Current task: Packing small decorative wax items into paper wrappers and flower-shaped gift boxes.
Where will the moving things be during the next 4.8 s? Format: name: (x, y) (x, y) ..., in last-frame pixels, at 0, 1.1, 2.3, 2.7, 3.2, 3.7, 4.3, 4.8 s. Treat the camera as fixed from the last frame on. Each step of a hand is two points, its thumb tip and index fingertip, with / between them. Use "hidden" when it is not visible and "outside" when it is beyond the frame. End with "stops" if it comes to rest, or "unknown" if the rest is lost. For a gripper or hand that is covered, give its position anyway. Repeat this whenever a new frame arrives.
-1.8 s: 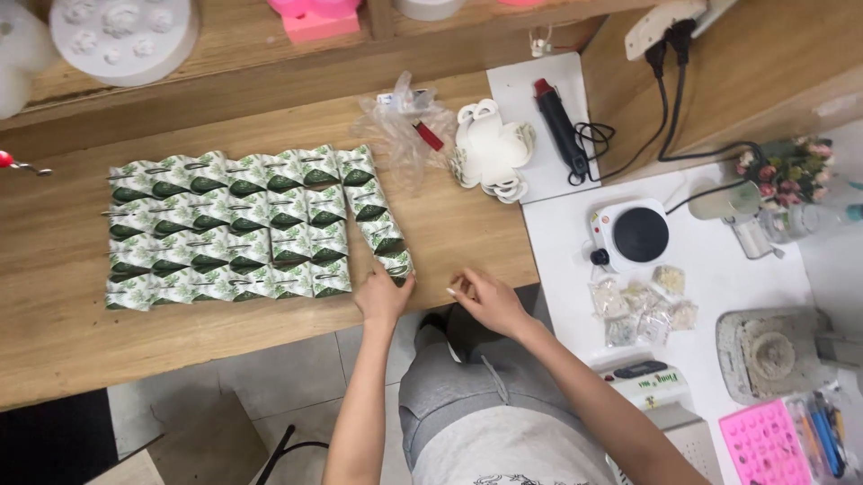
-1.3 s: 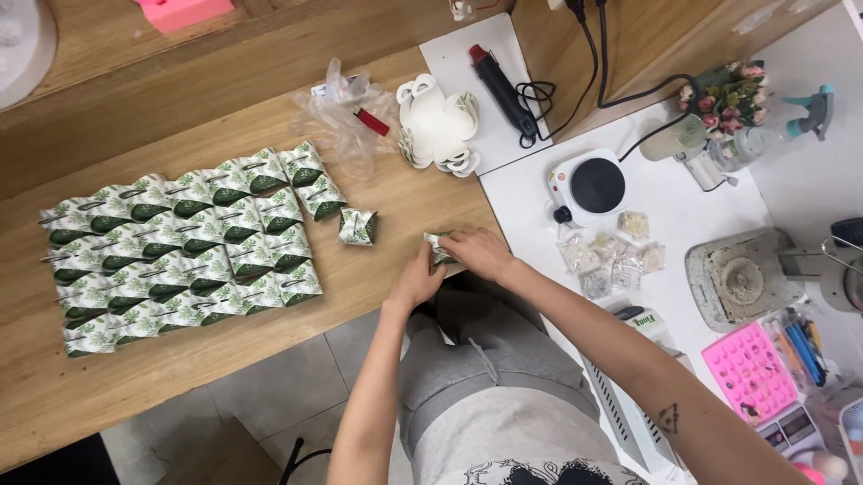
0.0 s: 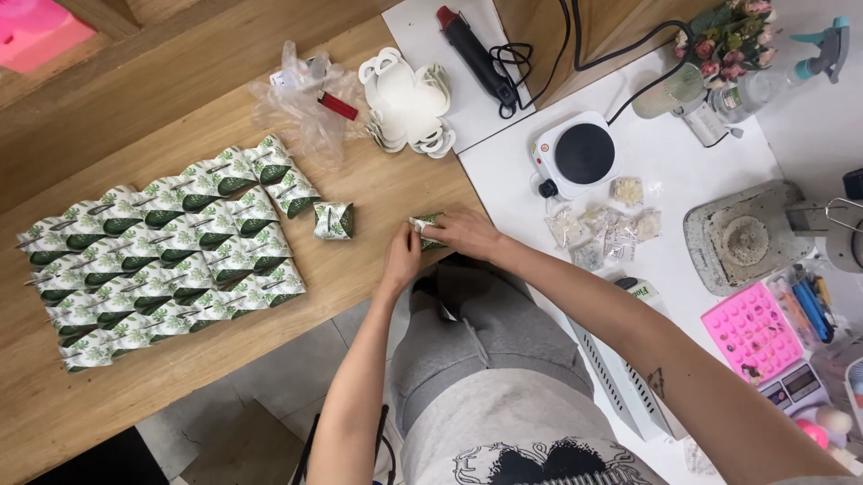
left hand: (416, 228)/(415, 232) (432, 241)/(416, 219) (417, 223)/(415, 220) (422, 227)/(425, 232) (422, 234)/(420, 241) (427, 230)/(423, 238) (412, 217)/(409, 215) (413, 226)/(416, 208)
right hand: (442, 238)/(422, 230) (477, 227)/(467, 211) (442, 236)/(430, 224) (446, 232)/(435, 223) (446, 237)/(435, 231) (447, 240)/(442, 236) (447, 233)/(451, 224) (446, 230)/(454, 213)

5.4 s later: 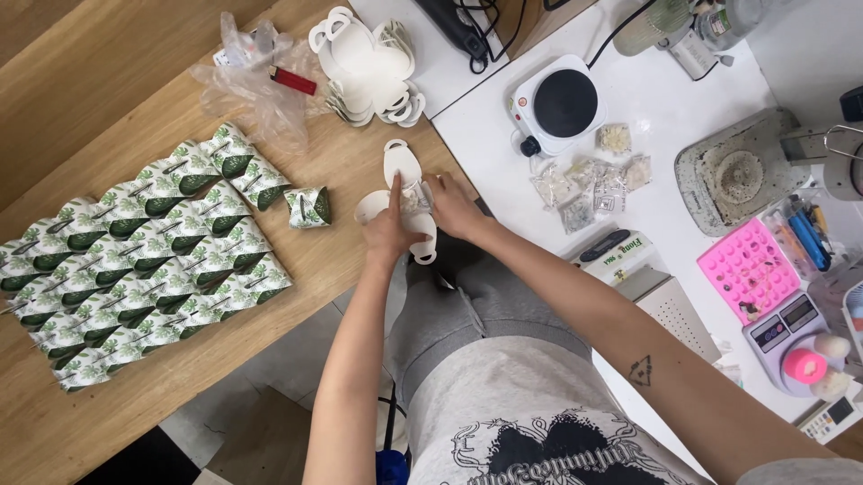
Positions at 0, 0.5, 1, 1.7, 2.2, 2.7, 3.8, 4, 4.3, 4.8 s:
green leaf-patterned paper gift box with white inside: (406, 205) (407, 205) (412, 204) (414, 204) (412, 206) (421, 215) (380, 171) (392, 89) (386, 67) (371, 76)
white wax flower in clear packet: (415, 197) (425, 192) (543, 156) (615, 176) (611, 182) (589, 171) (646, 148) stops
left hand: (426, 244)/(394, 174) (429, 243)/(393, 170) (428, 243)/(390, 174) (424, 220)/(398, 191) (418, 216)/(399, 199) (417, 228)/(393, 209) (402, 188)/(345, 166) (409, 115)/(351, 84) (409, 84)/(357, 56) (404, 96)/(348, 67)
right hand: (442, 204)/(426, 173) (433, 207)/(431, 190) (567, 177)/(549, 163) (639, 201)/(616, 184) (637, 209)/(611, 189) (608, 190)/(594, 173) (674, 182)/(700, 178) (673, 190)/(695, 182) (691, 219)/(715, 213) (694, 233)/(722, 227)

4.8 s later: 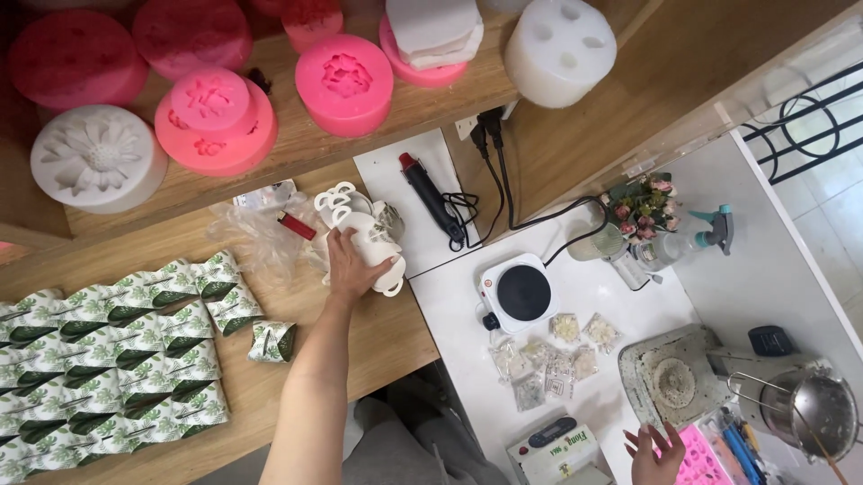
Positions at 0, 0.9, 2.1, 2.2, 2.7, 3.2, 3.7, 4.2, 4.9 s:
green leaf-patterned paper gift box with white inside: (368, 244) (337, 253) stops
green leaf-patterned paper gift box with white inside: (272, 341) (270, 344) (343, 364) (342, 364) (352, 366) (350, 361) (348, 353) (348, 347) (354, 360)
left hand: (394, 261)/(350, 229) (300, 341)/(246, 346) (308, 369)/(304, 370) (319, 368)/(315, 369) (330, 369)/(329, 371) (334, 366)/(333, 369) (347, 386)/(326, 346) (331, 366)/(322, 342) (351, 400)/(339, 328)
right hand: (643, 427)/(668, 425) (471, 361)/(473, 347) (341, 380)/(335, 367) (338, 382)/(334, 370) (353, 378)/(335, 367) (346, 380)/(349, 365) (349, 386)/(343, 344) (351, 390)/(359, 366) (363, 364)/(346, 351)

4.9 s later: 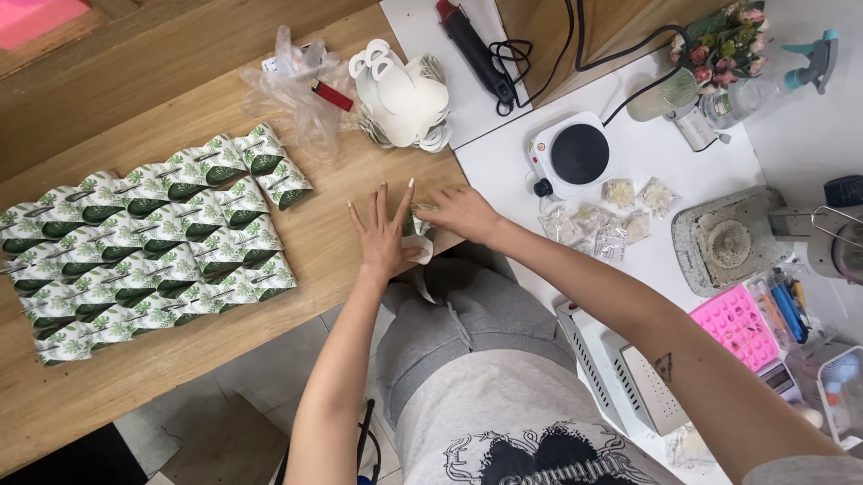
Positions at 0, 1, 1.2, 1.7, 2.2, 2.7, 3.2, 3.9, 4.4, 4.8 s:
white wax flower in clear packet: hidden hidden hidden hidden hidden (411, 212) (411, 221) (417, 219) (534, 171) (577, 182)
left hand: (423, 259)/(412, 184) (416, 223)/(416, 231) (421, 222)/(419, 231) (419, 225)/(418, 228) (414, 220)/(411, 226) (402, 226)/(396, 216) (428, 263)/(394, 192) stops
right hand: (435, 221)/(420, 207) (436, 231)/(435, 220) (446, 232)/(435, 226) (448, 233)/(426, 225) (438, 230)/(423, 221) (431, 226)/(432, 202) (458, 221)/(449, 203) (426, 236)/(428, 205) (526, 203)/(559, 148) (563, 219)/(617, 161)

